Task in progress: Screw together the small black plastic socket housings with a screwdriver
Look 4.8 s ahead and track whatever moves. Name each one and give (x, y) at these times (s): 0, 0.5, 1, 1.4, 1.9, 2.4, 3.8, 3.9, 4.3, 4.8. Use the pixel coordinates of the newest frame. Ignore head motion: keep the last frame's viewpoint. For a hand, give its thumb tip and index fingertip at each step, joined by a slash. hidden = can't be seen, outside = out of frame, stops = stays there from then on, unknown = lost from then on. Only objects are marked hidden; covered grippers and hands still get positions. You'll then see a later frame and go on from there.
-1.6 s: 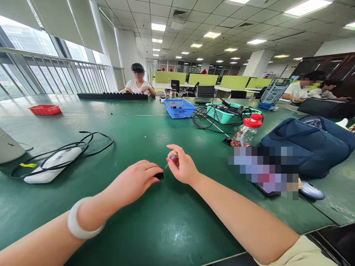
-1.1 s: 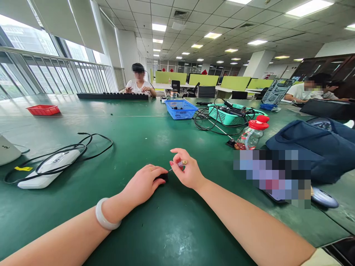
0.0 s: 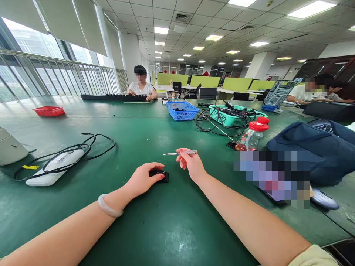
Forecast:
small clear-handled screwdriver: (181, 153) (184, 157) (180, 161) (180, 162) (180, 162) (179, 159) (176, 158) stops
right hand: (180, 149)/(176, 152) (184, 148)/(184, 156) (179, 156)/(179, 161) (177, 161)/(177, 165) (178, 161)/(178, 165) (178, 154)/(180, 158) (179, 150)/(183, 142) stops

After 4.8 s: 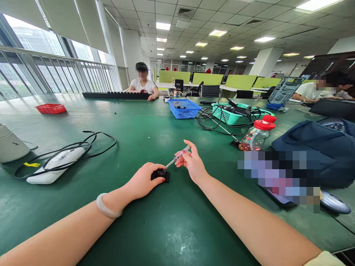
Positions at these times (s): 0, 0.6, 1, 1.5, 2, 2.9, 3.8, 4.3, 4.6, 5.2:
small clear-handled screwdriver: (177, 157) (178, 158) (177, 158) (178, 158) (178, 158) (176, 161) (174, 169) (174, 169) (178, 163) (177, 162)
black socket insert with metal terminals: hidden hidden hidden hidden hidden (161, 179) (161, 183) (162, 189) stops
right hand: (181, 150)/(184, 142) (182, 150)/(183, 143) (182, 150)/(184, 144) (181, 148)/(185, 149) (183, 147)/(188, 151) (182, 148)/(187, 152) (178, 152)/(183, 155) (176, 153)/(181, 156) (183, 149)/(186, 152) (179, 157)/(180, 155)

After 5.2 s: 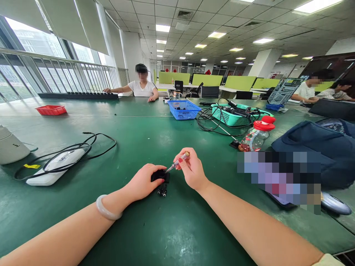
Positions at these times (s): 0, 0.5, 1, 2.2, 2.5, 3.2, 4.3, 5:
small clear-handled screwdriver: (177, 163) (175, 163) (179, 161) (177, 159) (177, 158) (178, 162) (177, 165) (186, 157)
left hand: (162, 179)/(166, 169) (161, 180)/(166, 168) (163, 179)/(166, 169) (163, 179)/(166, 168) (163, 178)/(166, 168) (162, 178)/(166, 167) (153, 168)/(157, 163) (165, 182)/(167, 164)
right hand: (179, 158)/(180, 156) (173, 165)/(172, 153) (180, 163)/(182, 150) (177, 157)/(179, 146) (176, 157)/(179, 147) (177, 162)/(178, 150) (178, 165)/(178, 153) (184, 160)/(185, 160)

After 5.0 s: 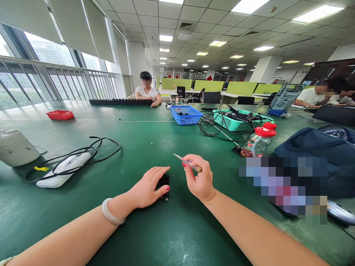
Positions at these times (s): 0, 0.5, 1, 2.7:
small clear-handled screwdriver: (188, 163) (185, 164) (189, 171) (188, 174)
black plastic socket housing: (164, 180) (166, 192) (168, 193) (53, 196)
left hand: (167, 186)/(170, 168) (169, 200)/(176, 190) (171, 202)/(178, 192) (53, 199)/(61, 185)
right hand: (186, 165)/(188, 165) (184, 163)/(186, 156) (186, 154)/(188, 155) (184, 153)/(188, 158)

